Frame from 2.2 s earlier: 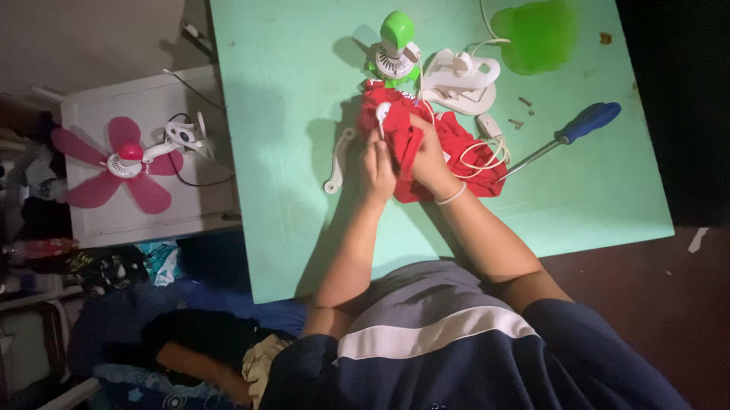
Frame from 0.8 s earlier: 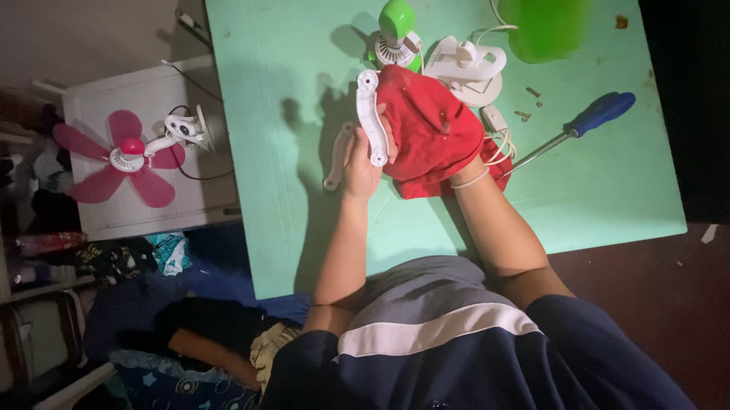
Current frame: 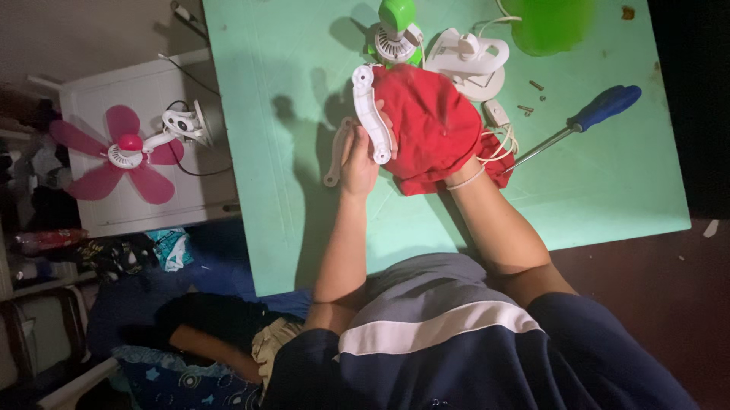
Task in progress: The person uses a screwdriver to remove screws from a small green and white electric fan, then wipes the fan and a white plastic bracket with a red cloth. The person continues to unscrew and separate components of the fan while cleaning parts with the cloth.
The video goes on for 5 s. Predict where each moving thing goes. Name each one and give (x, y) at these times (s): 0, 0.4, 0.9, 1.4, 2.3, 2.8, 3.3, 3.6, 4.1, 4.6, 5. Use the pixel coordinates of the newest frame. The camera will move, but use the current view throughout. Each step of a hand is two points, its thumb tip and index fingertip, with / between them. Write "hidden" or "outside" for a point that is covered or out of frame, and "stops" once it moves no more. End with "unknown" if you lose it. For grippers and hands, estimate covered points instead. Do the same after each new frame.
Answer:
white curved plastic bracket: (368, 115) (392, 104) (389, 108) (396, 99) (377, 95) (378, 103) (376, 104) (363, 106) (374, 104) (382, 109) (387, 113)
red cloth: (429, 125) (414, 134) (416, 136) (415, 135) (403, 131) (428, 134) (423, 136) (425, 129) (417, 136) stops
left hand: (356, 128)/(379, 103) (387, 124)/(400, 118) (388, 126)/(400, 123) (393, 126)/(398, 117) (371, 112)/(378, 96) (367, 114)/(375, 98) (365, 114)/(372, 93) (355, 115)/(366, 92) (376, 117)/(375, 98) (387, 123)/(382, 99) (394, 129)/(389, 102)
right hand: (399, 114)/(388, 93) (390, 122)/(389, 109) (394, 121)/(385, 98) (394, 122)/(397, 107) (387, 142)/(393, 107) (423, 102)/(395, 85) (415, 108)/(392, 86) (412, 96)/(381, 80) (391, 111)/(377, 94) (399, 124)/(394, 107) (404, 124)/(402, 107)

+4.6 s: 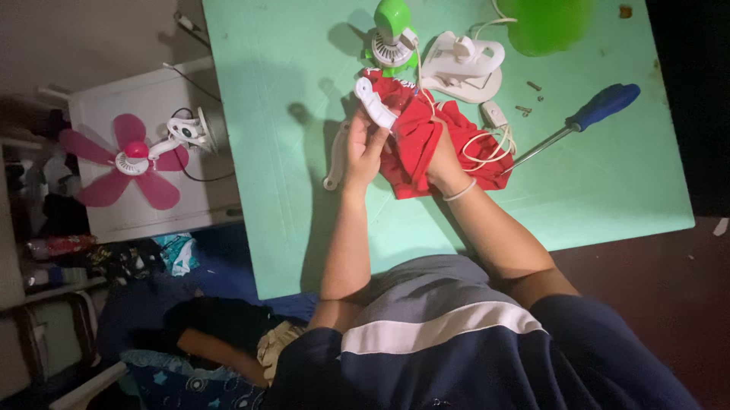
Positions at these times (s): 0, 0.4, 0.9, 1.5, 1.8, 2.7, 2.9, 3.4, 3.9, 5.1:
white curved plastic bracket: (379, 110) (384, 114) (405, 110) (384, 106) (345, 121) (346, 137) stops
red cloth: (416, 137) (419, 138) (419, 140) (411, 138) (411, 138) (452, 113) (439, 107) (400, 91) (398, 96) (403, 120)
green and white fan motor: (392, 38) (392, 38) (392, 38) (392, 38) (392, 38) (396, 19) (386, 11) outside outside outside
white power cord with switch: (497, 124) (497, 124) (497, 124) (497, 124) (497, 124) (497, 124) (497, 124) (503, 108) (508, 112) (492, 115)
left hand: (384, 125)/(379, 101) (392, 131)/(386, 104) (399, 144)/(400, 122) (384, 129)/(380, 109) (342, 130)/(341, 115) (399, 32)/outside (388, 25)/outside outside outside outside
right hand: (396, 125)/(392, 109) (402, 125)/(399, 109) (404, 130)/(405, 127) (389, 124)/(381, 102) (420, 132)/(393, 124) (514, 103)/(487, 80) (472, 65)/(460, 54) (383, 40)/(383, 44) (378, 65)/(381, 65) (391, 131)/(393, 98)

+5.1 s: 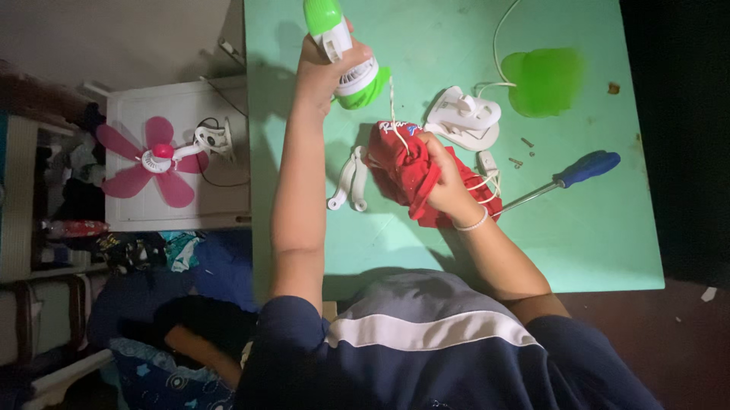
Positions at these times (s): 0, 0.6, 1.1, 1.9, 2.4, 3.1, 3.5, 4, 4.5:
red cloth: (412, 167) (410, 167) (411, 170) (419, 179) (421, 178) (417, 176) (418, 178) (421, 174) (424, 177)
green and white fan motor: (341, 51) (352, 62) (350, 67) (330, 113) (344, 112) (353, 91) (358, 94) (355, 88) (323, 119)
left hand: (365, 54)/(349, 31) (374, 64)/(360, 47) (356, 71)/(359, 43) (283, 107)/(362, 53) (302, 118)/(368, 54) (376, 88)/(324, 46) (379, 90)/(333, 48) (356, 82)/(338, 44) (287, 93)/(350, 77)
right hand: (400, 175)/(406, 148) (397, 173)/(403, 143) (399, 175)/(409, 150) (404, 189)/(419, 169) (412, 183)/(426, 165) (410, 171)/(405, 156) (408, 185)/(418, 168) (414, 177)/(426, 157) (421, 180)/(436, 161)

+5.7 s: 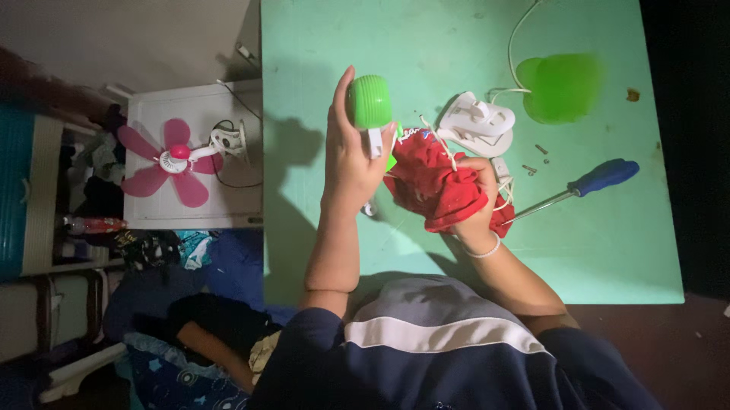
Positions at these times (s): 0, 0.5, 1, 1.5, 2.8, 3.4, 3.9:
red cloth: (443, 188) (450, 196) (447, 195) (446, 180) (464, 168) (475, 169) (464, 173)
green and white fan motor: (372, 118) (387, 127) (381, 119) (391, 97) (412, 98) stops
white power cord with switch: (503, 180) (505, 178) (506, 179) (507, 177) (512, 178) (442, 210) (454, 220)
left hand: (393, 123)/(347, 72) (405, 131)/(363, 67) (388, 125)/(354, 66) (405, 105)/(374, 59) (439, 189)/(440, 186) (431, 220)/(425, 220) (459, 229)/(444, 226)
right hand: (441, 184)/(457, 168) (438, 200)/(454, 181) (433, 203)/(445, 180) (446, 166)/(452, 155) (458, 163)/(453, 164) (506, 141)/(494, 148) (486, 155)/(476, 161)

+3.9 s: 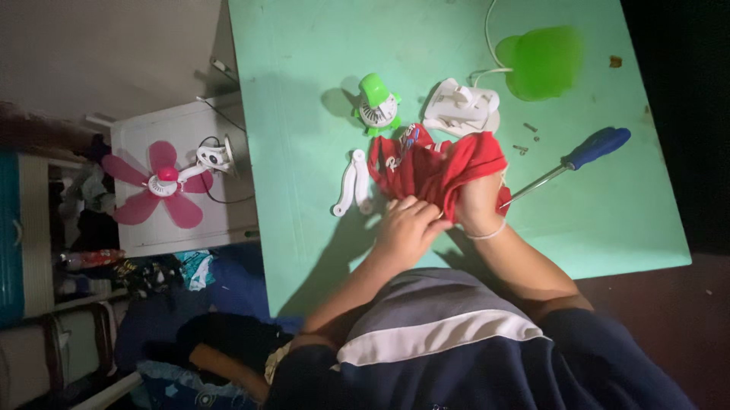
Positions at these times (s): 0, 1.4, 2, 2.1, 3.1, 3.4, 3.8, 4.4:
red cloth: (436, 171) (440, 172) (441, 173) (439, 173) (420, 157) (442, 142) stops
green and white fan motor: (376, 104) (376, 104) (376, 104) (376, 104) (376, 104) (376, 104) (376, 104) (347, 97)
white power cord with switch: (440, 213) (494, 165) (498, 163) (497, 162) (494, 159) (495, 149) (498, 154) (497, 156)
left hand: (446, 222)/(432, 221) (360, 176)/(361, 170) (353, 187)/(351, 188) (333, 177)/(330, 181) (344, 86)/(338, 71) (328, 111)/(336, 103) (367, 103)/(342, 67) (356, 100)/(343, 68)
right hand: (465, 143)/(456, 150) (377, 190)/(364, 175) (364, 208)/(369, 199) (362, 215)/(360, 204) (426, 123)/(420, 95) (423, 152)/(427, 102) (413, 168)/(384, 193) (389, 258)/(402, 233)

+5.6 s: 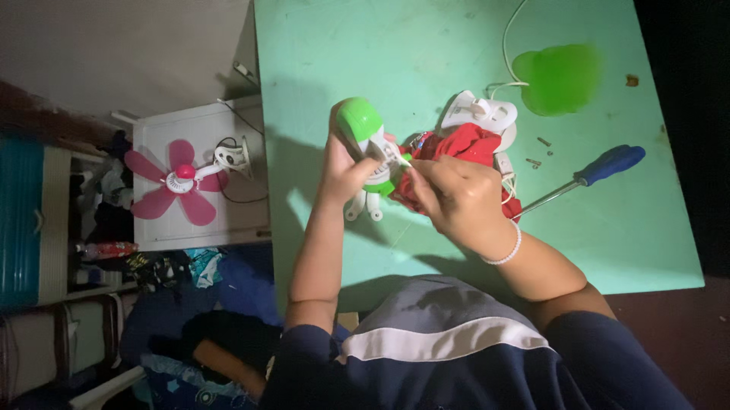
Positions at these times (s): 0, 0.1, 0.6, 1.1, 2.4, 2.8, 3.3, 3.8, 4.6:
green and white fan motor: (370, 142) (363, 139) (362, 149) (374, 154) (362, 156) (359, 155) (357, 156) (356, 153) (366, 156)
left hand: (379, 152)/(364, 105) (377, 147)/(352, 107) (372, 156)/(344, 114) (382, 161)/(364, 121) (376, 163)/(347, 127) (369, 163)/(341, 126) (368, 161)/(341, 126) (367, 164)/(344, 126) (381, 164)/(350, 125)
right hand: (411, 174)/(416, 166) (411, 172)/(417, 166) (410, 177)/(415, 170) (408, 169)/(409, 161) (422, 179)/(423, 170) (397, 175)/(402, 167) (403, 175)/(406, 168) (393, 173)/(403, 172) (403, 178)/(405, 172)

